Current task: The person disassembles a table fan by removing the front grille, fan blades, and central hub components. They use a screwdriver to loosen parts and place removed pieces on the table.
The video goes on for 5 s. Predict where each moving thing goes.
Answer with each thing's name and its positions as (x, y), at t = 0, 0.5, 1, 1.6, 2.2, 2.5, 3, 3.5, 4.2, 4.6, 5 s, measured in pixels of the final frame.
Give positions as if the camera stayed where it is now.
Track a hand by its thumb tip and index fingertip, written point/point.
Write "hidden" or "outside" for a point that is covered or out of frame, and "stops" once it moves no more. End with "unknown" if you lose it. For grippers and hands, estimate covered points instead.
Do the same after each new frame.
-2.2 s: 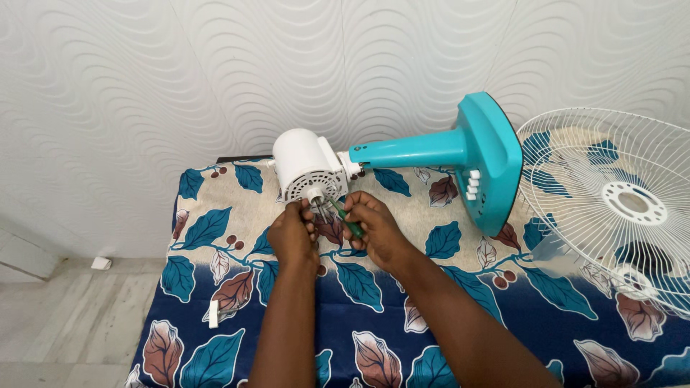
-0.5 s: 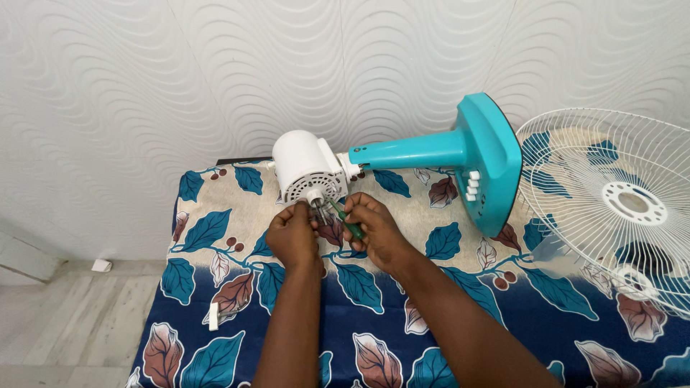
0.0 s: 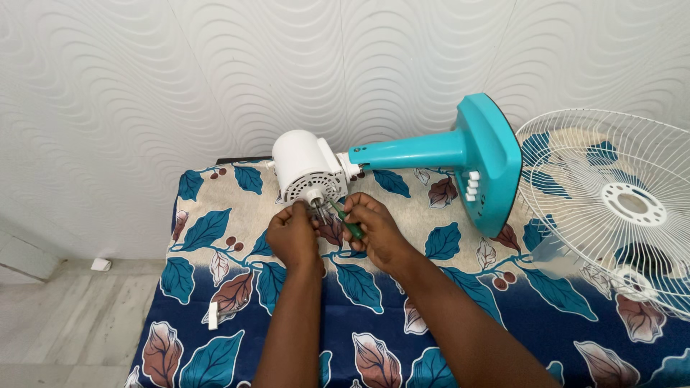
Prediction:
left hand: (300, 202)/(302, 206) (298, 203)/(305, 208) (301, 203)/(307, 209) (299, 202)/(303, 209) (303, 200)/(309, 205) (299, 204)/(309, 209) (303, 201)/(308, 207) (291, 206)/(302, 214) (264, 282)/(255, 286) (254, 288)/(243, 282) (258, 295)/(249, 284)

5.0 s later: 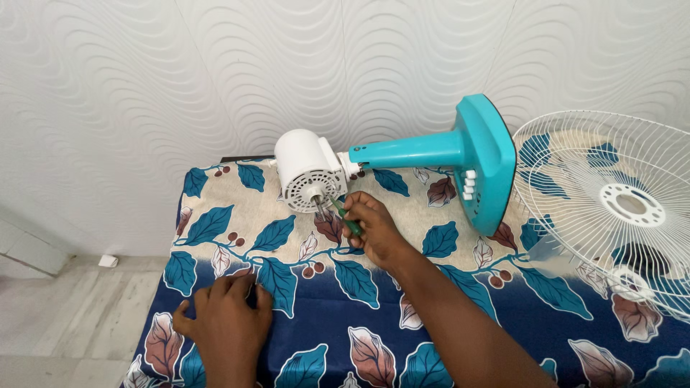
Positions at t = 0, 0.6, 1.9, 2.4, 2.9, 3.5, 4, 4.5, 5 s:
green-handled screwdriver: (344, 214) (345, 214) (335, 213) (331, 213) stops
left hand: (259, 288)/(249, 278) (240, 286)/(233, 270) (322, 191)/(325, 201) (318, 193)/(325, 203) (315, 192)/(324, 202) (314, 194)/(324, 200) stops
right hand: (348, 213)/(348, 207) (349, 213)/(350, 207) (338, 213)/(338, 204) (338, 214)/(338, 206) (332, 214)/(333, 206) (329, 218)/(331, 205) stops

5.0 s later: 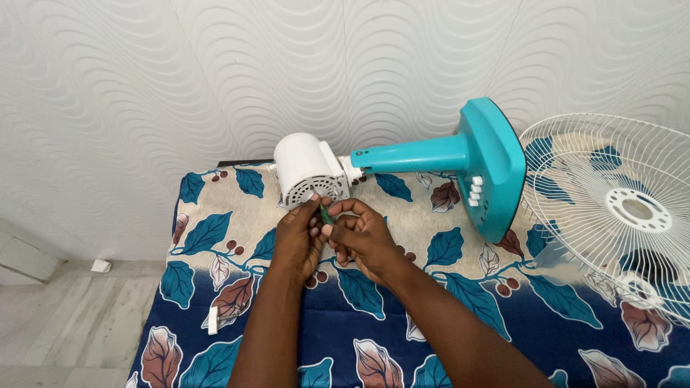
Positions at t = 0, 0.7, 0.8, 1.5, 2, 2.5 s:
left hand: (314, 197)/(327, 203) (312, 197)/(327, 200) (310, 199)/(326, 202) (318, 208)/(332, 215) (321, 215)/(333, 217) (324, 218)/(333, 217)
right hand: (327, 229)/(331, 213) (330, 224)/(329, 216) (329, 229)/(331, 214) (330, 224)/(333, 210) (318, 217)/(325, 214) (322, 233)/(313, 214)

